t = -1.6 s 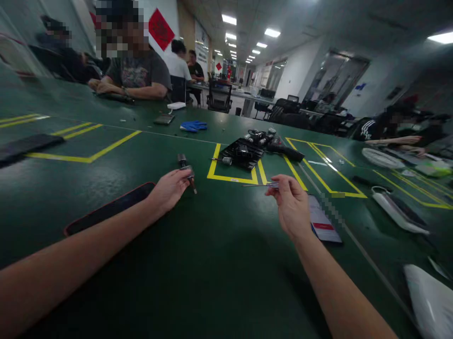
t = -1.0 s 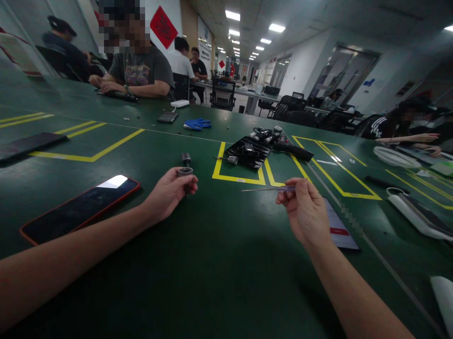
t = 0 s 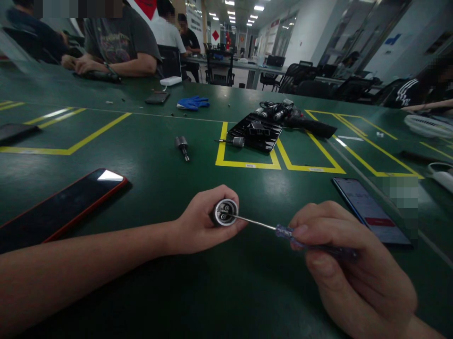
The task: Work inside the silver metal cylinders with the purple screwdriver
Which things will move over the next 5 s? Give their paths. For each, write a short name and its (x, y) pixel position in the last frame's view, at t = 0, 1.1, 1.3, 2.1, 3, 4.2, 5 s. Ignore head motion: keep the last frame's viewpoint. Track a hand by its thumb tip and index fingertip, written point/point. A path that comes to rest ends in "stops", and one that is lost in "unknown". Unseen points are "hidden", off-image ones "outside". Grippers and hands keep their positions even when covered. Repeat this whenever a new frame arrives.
silver metal cylinder: (224, 213) (226, 221) (226, 222) (227, 224) stops
purple screwdriver: (290, 234) (297, 268) (299, 263) (302, 269) (299, 273) (296, 288) (290, 288)
left hand: (244, 224)/(237, 215) (243, 232)/(235, 224) (243, 232)/(237, 225) (243, 234)/(236, 227) stops
right hand: (299, 256)/(294, 240) (303, 295)/(304, 282) (306, 287)/(305, 276) (311, 291)/(309, 290) (311, 290)/(315, 304) (297, 283)/(310, 327) (289, 287)/(280, 311)

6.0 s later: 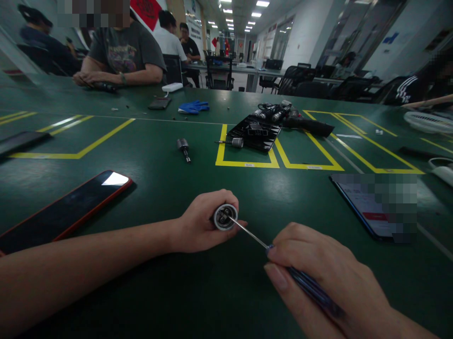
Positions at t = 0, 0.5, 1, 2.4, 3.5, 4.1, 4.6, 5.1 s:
purple screwdriver: (282, 261) (280, 260) (280, 233) (276, 234) (277, 247) (275, 247) (279, 252) (277, 255)
right hand: (273, 263)/(266, 271) (273, 271)/(269, 277) (283, 234)/(279, 243) (281, 234)/(275, 242) (283, 253)/(272, 261) (280, 256)/(273, 265) (276, 253)/(280, 261) (267, 255)/(273, 263)

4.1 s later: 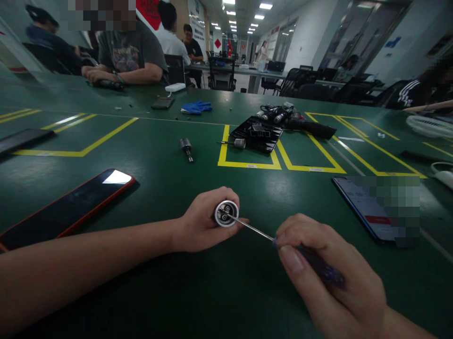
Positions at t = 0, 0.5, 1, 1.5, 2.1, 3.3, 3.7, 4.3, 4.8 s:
purple screwdriver: (283, 247) (287, 252) (285, 255) (281, 265) (285, 263) (281, 265) (283, 264) (288, 268) (288, 265)
right hand: (288, 256)/(283, 264) (284, 252)/(289, 261) (275, 254)/(281, 262) (279, 271)/(274, 285) (286, 261)/(281, 273) (282, 260)/(275, 278) (280, 259)/(273, 274) (284, 261)/(280, 282) (287, 255)/(281, 276)

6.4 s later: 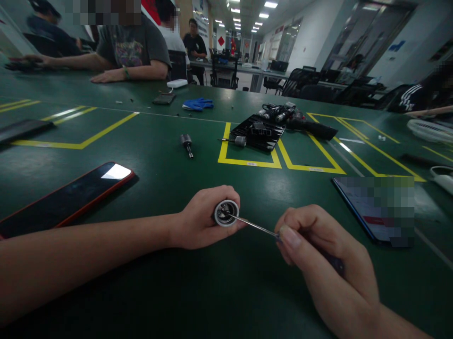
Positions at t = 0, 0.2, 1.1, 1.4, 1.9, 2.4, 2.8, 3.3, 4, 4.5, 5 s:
purple screwdriver: (285, 240) (285, 240) (286, 244) (285, 241) (287, 239) (287, 250) (285, 261) stops
right hand: (283, 233)/(284, 251) (283, 233)/(283, 252) (284, 239)/(283, 257) (285, 234)/(283, 254) (289, 233)/(288, 252) (289, 245)/(289, 267) (282, 252)/(279, 272) (288, 259)/(285, 280) (284, 257)/(278, 277) (284, 253)/(276, 271) (285, 261)/(280, 276)

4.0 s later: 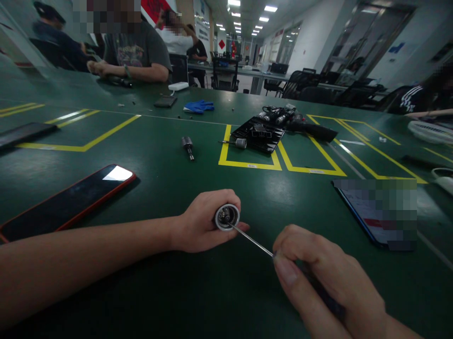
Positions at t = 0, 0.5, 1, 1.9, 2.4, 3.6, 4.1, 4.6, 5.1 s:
purple screwdriver: (283, 265) (283, 266) (285, 267) (285, 267) (279, 269) (282, 240) (283, 247) (284, 246) (281, 241)
right hand: (283, 260)/(278, 280) (284, 257)/(276, 274) (285, 264)/(280, 279) (286, 262)/(281, 281) (275, 264)/(277, 274) (281, 236)/(285, 244) (281, 241)/(285, 253) (284, 242)/(287, 252) (281, 236)/(283, 246)

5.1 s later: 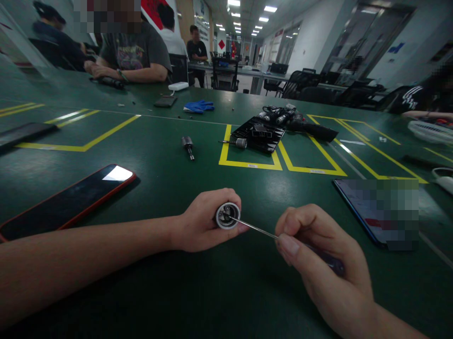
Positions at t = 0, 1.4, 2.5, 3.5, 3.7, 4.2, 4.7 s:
right hand: (284, 237)/(286, 246) (282, 238)/(286, 250) (285, 237)/(289, 249) (287, 242)/(292, 252) (287, 240)/(291, 252) (284, 241)/(288, 253) (290, 247)/(294, 261)

